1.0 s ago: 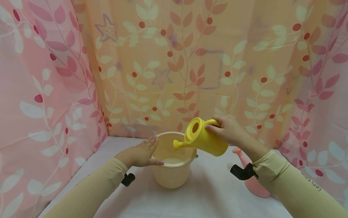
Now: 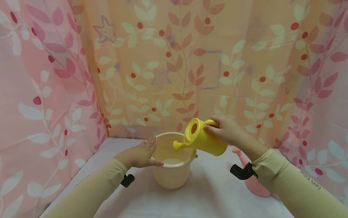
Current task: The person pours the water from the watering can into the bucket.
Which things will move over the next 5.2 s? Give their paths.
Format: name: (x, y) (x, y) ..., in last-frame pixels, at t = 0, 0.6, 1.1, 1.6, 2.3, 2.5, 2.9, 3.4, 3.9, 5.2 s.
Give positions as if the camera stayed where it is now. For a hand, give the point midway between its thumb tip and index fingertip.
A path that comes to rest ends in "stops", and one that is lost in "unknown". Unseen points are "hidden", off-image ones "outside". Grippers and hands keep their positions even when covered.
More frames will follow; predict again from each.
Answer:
yellow watering can: (206, 137) (206, 138) (204, 138) (205, 137) (204, 136) (204, 136) (203, 135) (202, 135) (201, 134) (198, 135)
right hand: (207, 130) (205, 131) (204, 131) (203, 130) (202, 130) (202, 130) (200, 129) (199, 129) (196, 129) (185, 128)

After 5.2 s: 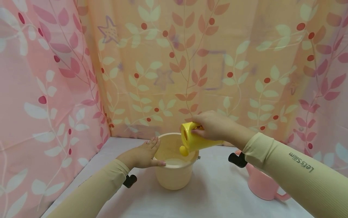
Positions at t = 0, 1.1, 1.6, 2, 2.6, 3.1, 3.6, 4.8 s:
right hand: (188, 129) (189, 130) (189, 130) (191, 132) (196, 133) (200, 132) stops

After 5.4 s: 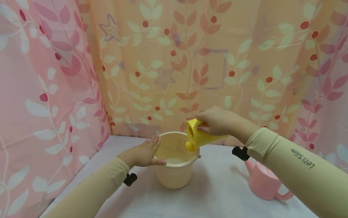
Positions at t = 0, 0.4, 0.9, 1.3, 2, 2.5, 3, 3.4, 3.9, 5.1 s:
yellow watering can: (206, 133) (206, 131) (206, 132) (210, 132) (215, 142) (217, 148) (217, 152) (223, 150) (225, 154) (219, 163)
right hand: (199, 129) (200, 127) (201, 128) (209, 126) (228, 135) (234, 145) (235, 150) (241, 149) (240, 157) (233, 167)

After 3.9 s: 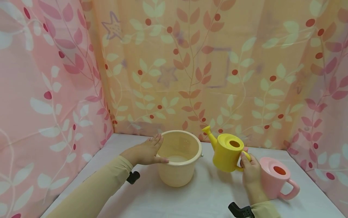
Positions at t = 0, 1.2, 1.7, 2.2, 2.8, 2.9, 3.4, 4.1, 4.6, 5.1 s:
yellow watering can: (227, 153) (222, 162) stops
right hand: (243, 156) (235, 166) (236, 161) (264, 149) (300, 174) (300, 177) (292, 189) (287, 190) (291, 188) (296, 187)

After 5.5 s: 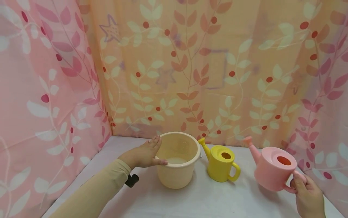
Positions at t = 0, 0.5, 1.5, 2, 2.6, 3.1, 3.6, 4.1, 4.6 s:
pink watering can: (275, 169) (268, 157) (230, 138) (222, 142) (219, 141) (219, 141) (217, 140) stops
right hand: (295, 179) (288, 164) (247, 136) (234, 136) (228, 134) (226, 132) (223, 131) (220, 130) (220, 130)

